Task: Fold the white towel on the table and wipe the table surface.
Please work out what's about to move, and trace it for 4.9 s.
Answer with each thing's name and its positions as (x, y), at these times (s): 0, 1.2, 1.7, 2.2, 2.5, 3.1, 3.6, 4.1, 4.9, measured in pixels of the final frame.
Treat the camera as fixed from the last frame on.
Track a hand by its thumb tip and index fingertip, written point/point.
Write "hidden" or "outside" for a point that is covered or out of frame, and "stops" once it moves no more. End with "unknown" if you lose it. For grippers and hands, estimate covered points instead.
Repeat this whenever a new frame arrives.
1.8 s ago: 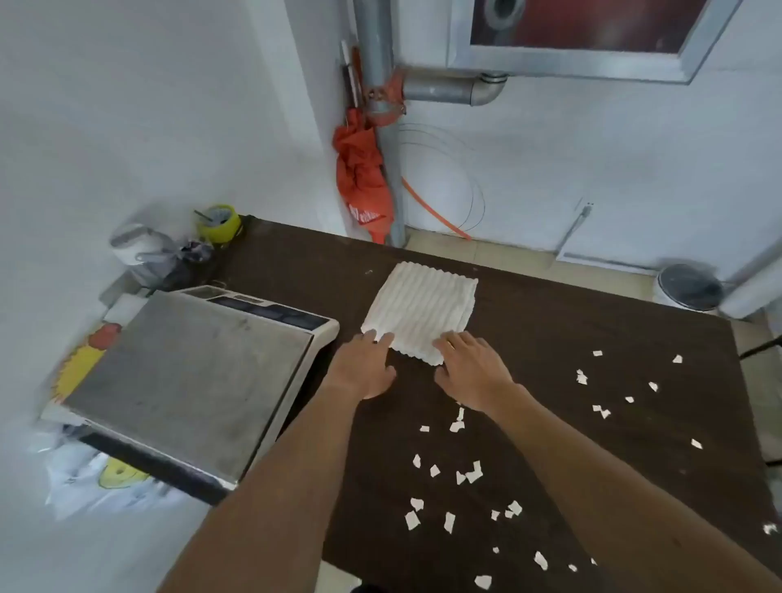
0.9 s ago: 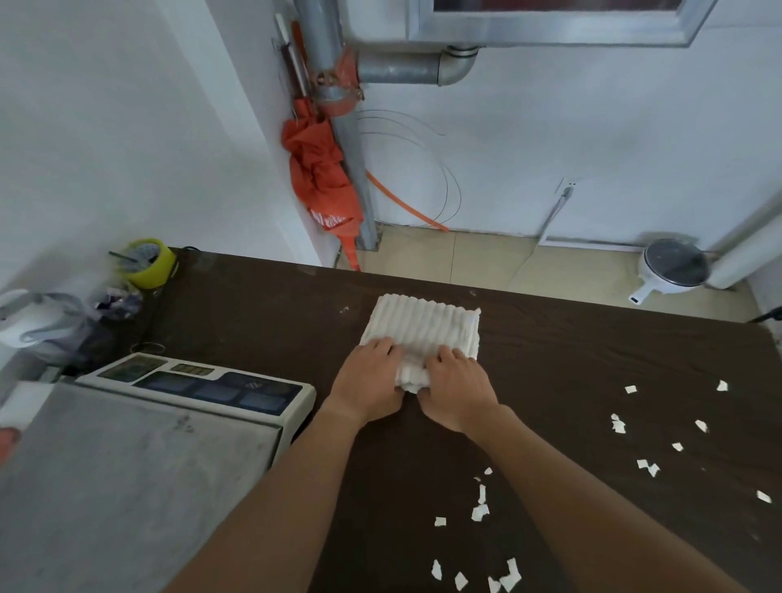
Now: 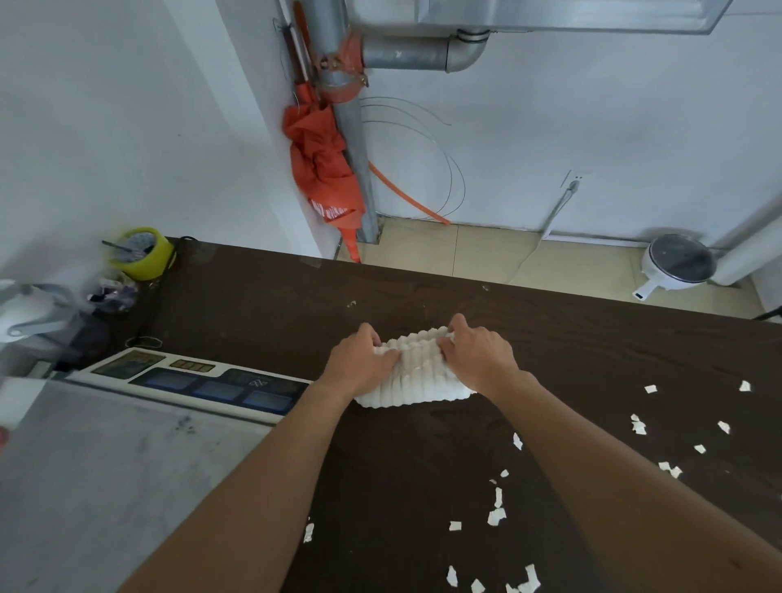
white ribbed towel: (415, 369) (423, 414) (432, 450) (420, 464) (344, 488) (345, 490) (444, 531) (549, 571) outside
white paper scraps: (501, 526) (501, 526) (501, 526) (501, 526) (501, 526) (501, 526) (501, 526) outside outside
left hand: (396, 349)/(380, 345) (425, 428)/(402, 394) (436, 459)/(404, 434) (415, 480)/(394, 441) (340, 509)/(309, 451) (351, 533)/(332, 475) (451, 556)/(423, 496) (561, 590)/(512, 526) outside/(327, 565)
right hand: (444, 332)/(454, 329) (443, 429)/(413, 356) (456, 432)/(422, 402) (443, 465)/(419, 400) (416, 488)/(404, 419) (469, 549)/(473, 476) (531, 562)/(525, 488) (603, 589)/(596, 511) outside/(395, 557)

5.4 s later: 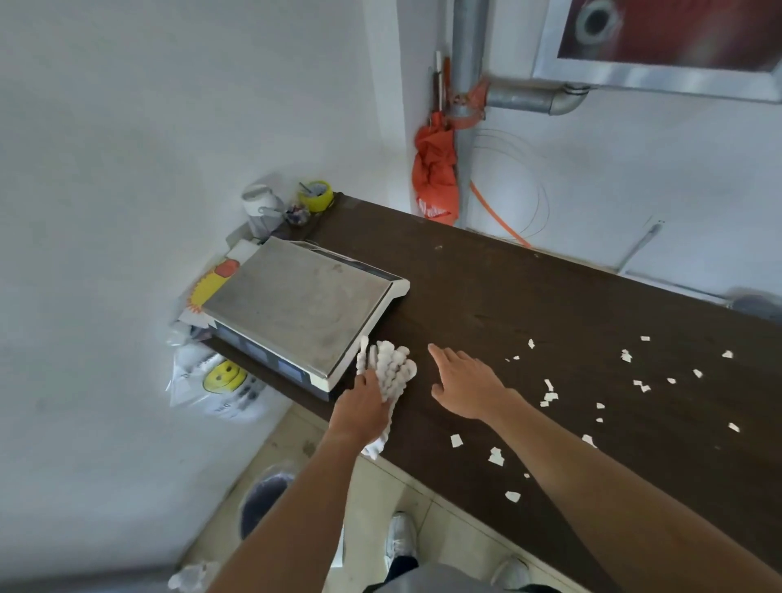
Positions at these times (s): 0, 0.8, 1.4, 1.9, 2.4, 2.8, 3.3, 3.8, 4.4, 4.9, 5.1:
white ribbed towel: (382, 385) (522, 425) (517, 355) (471, 308) (503, 316) (574, 356) (540, 288) (520, 292) (596, 320) (646, 305) (669, 310)
white paper scraps: (519, 428) (558, 454) (545, 444) (545, 444) (545, 444) (546, 443) (550, 432) stops
left hand: (388, 396)/(368, 374) (529, 452)/(504, 403) (530, 377)/(499, 343) (475, 322)/(454, 298) (497, 334)/(488, 305) (558, 370)/(559, 342) (532, 299)/(524, 271) (513, 309)/(508, 279) (585, 322)/(593, 298) (574, 323)/(575, 288) (545, 340)/(543, 313)
right hand: (434, 383)/(432, 340) (574, 397)/(597, 358) (561, 386)/(558, 338) (553, 382)/(549, 350) (615, 415)/(621, 395) (611, 411)/(618, 391) (642, 401)/(643, 405) (616, 379)/(617, 391) (589, 335)/(600, 298) (656, 319)/(658, 291) (675, 322)/(693, 304)

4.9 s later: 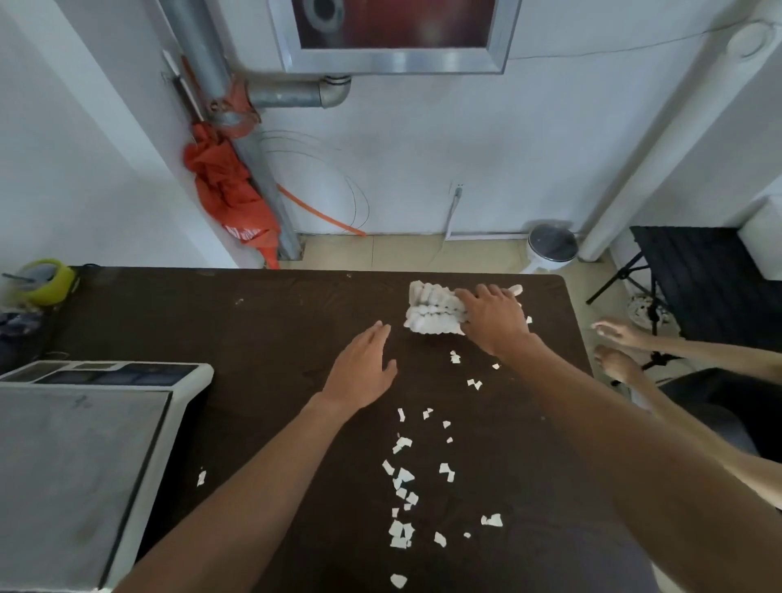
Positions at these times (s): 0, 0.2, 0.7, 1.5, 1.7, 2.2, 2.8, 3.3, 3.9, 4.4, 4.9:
white ribbed towel: (455, 309) (475, 304) (427, 364) (518, 306) (550, 302) (461, 369) (427, 346) (408, 397) (432, 455) (477, 391) (433, 329)
white paper scraps: (409, 484) (409, 484) (412, 488) (417, 479) (417, 479) (417, 479) (417, 479) (411, 491) (417, 503) (431, 496) (431, 496)
left hand: (394, 359)/(386, 318) (376, 382)/(368, 349) (363, 411)/(366, 376) (449, 334)/(440, 311) (453, 330)/(450, 313) (444, 337)/(451, 313) (415, 346)/(419, 319) (397, 406)/(394, 384) (423, 467)/(419, 442) (467, 394)/(466, 372) (426, 340)/(414, 328)
right hand: (466, 321)/(460, 291) (483, 316)/(491, 292) (438, 385)/(441, 355) (526, 323)/(533, 299) (558, 319)/(568, 298) (465, 397)/(472, 362) (442, 354)/(438, 320) (432, 408)/(417, 379) (453, 470)/(441, 435) (505, 406)/(488, 372) (444, 334)/(430, 309)

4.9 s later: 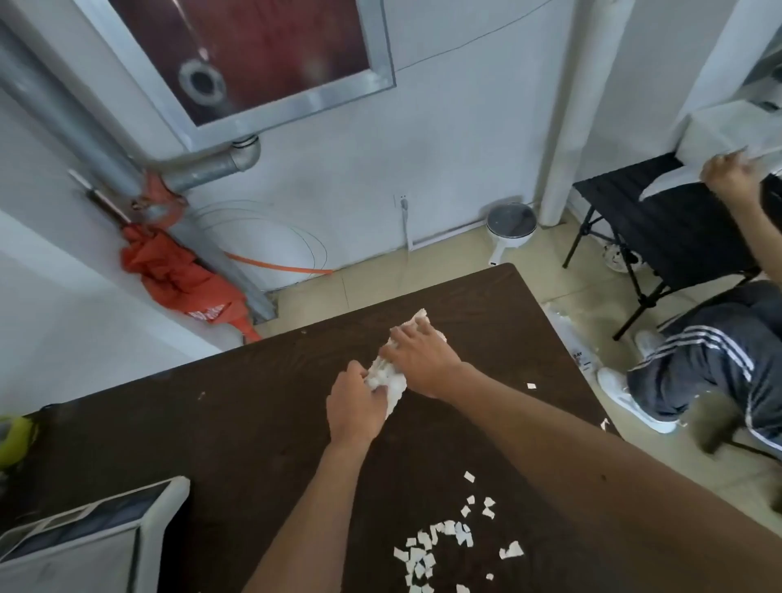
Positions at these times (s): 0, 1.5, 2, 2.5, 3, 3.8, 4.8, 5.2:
white ribbed towel: (391, 369) (389, 335) (473, 312) (529, 349) (540, 422) (466, 525) (467, 536) (492, 504)
white paper scraps: (444, 544) (444, 544) (444, 544) (444, 544) (444, 544) (433, 565) outside outside
left hand: (386, 384)/(371, 376) (394, 344)/(383, 345) (470, 323)/(459, 315) (512, 354)/(512, 336) (504, 415)/(523, 400) (429, 511)/(453, 485) (421, 529)/(435, 483) (448, 490)/(462, 458)
right hand: (405, 371)/(383, 348) (400, 329)/(377, 319) (487, 312)/(469, 294) (545, 356)/(538, 330) (548, 431)/(556, 408) (463, 530)/(487, 511) (463, 536)/(477, 505) (493, 505)/(494, 472)

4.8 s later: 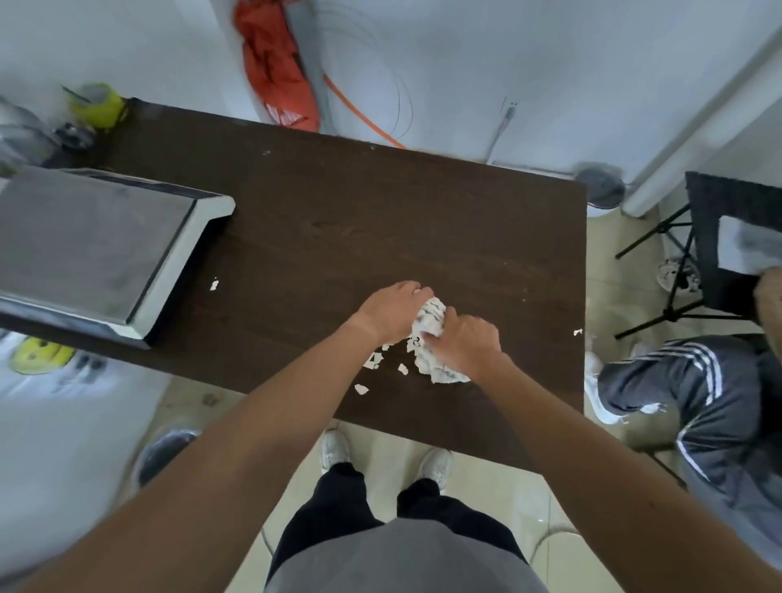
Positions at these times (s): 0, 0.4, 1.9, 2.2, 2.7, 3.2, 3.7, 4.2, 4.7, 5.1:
white ribbed towel: (430, 336) (463, 322) (535, 320) (530, 344) (477, 352) (527, 309) (544, 325) (552, 384) (512, 410) (438, 381)
left hand: (400, 314)/(427, 293) (437, 294)/(460, 281) (473, 292)/(487, 275) (487, 310)/(494, 298) (480, 333)/(478, 306) (512, 332)/(517, 288) (522, 349)/(534, 302) (498, 384)/(552, 364) (465, 402)/(517, 387) (412, 356)/(454, 347)
right hand: (428, 330)/(449, 323) (463, 321)/(477, 305) (540, 326)/(559, 304) (535, 362)/(555, 340) (468, 362)/(490, 350) (552, 316)/(536, 280) (545, 337)/(558, 311) (548, 401)/(573, 377) (501, 424)/(533, 426) (427, 381)/(451, 389)

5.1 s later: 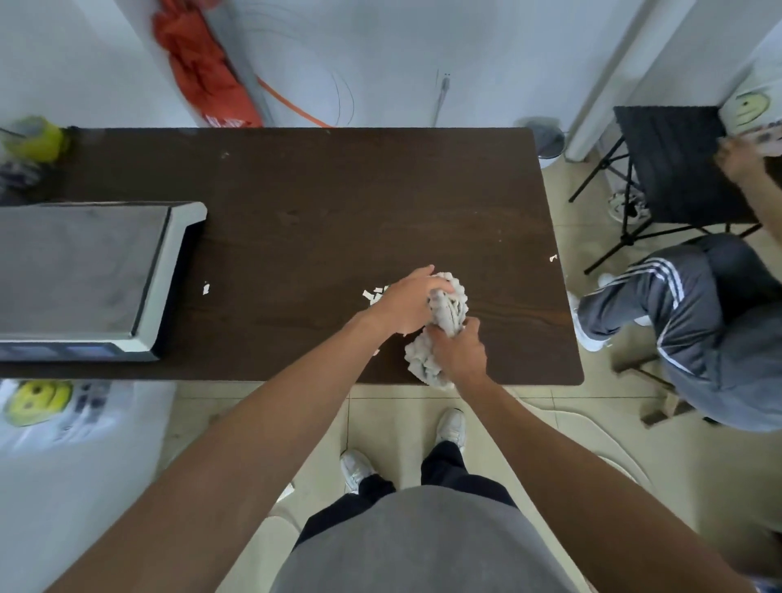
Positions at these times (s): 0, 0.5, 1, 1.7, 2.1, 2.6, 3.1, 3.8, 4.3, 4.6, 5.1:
white ribbed towel: (442, 323) (414, 241) (365, 255) (393, 294) (370, 266) (271, 296) (290, 334) (368, 317) (412, 266) (436, 274) (440, 283)
white paper scraps: (375, 298) (375, 298) (375, 298) (394, 331) (392, 335) (392, 335) (392, 335) (410, 335) stops
left hand: (414, 304)/(450, 289) (380, 238)/(403, 191) (336, 264)/(337, 247) (363, 304)/(364, 276) (348, 273)/(341, 245) (248, 313)/(231, 296) (287, 350)/(270, 356) (362, 329)/(346, 328) (382, 266)/(386, 242) (406, 271)/(414, 246) (410, 284)/(419, 247)
right hand: (433, 325)/(455, 329) (422, 251)/(428, 235) (382, 260)/(372, 233) (406, 315)/(407, 288) (385, 273)/(391, 250) (301, 292)/(283, 270) (305, 314)/(286, 308) (385, 305)/(367, 289) (434, 267)/(429, 247) (454, 282)/(460, 266) (455, 293)/(462, 279)

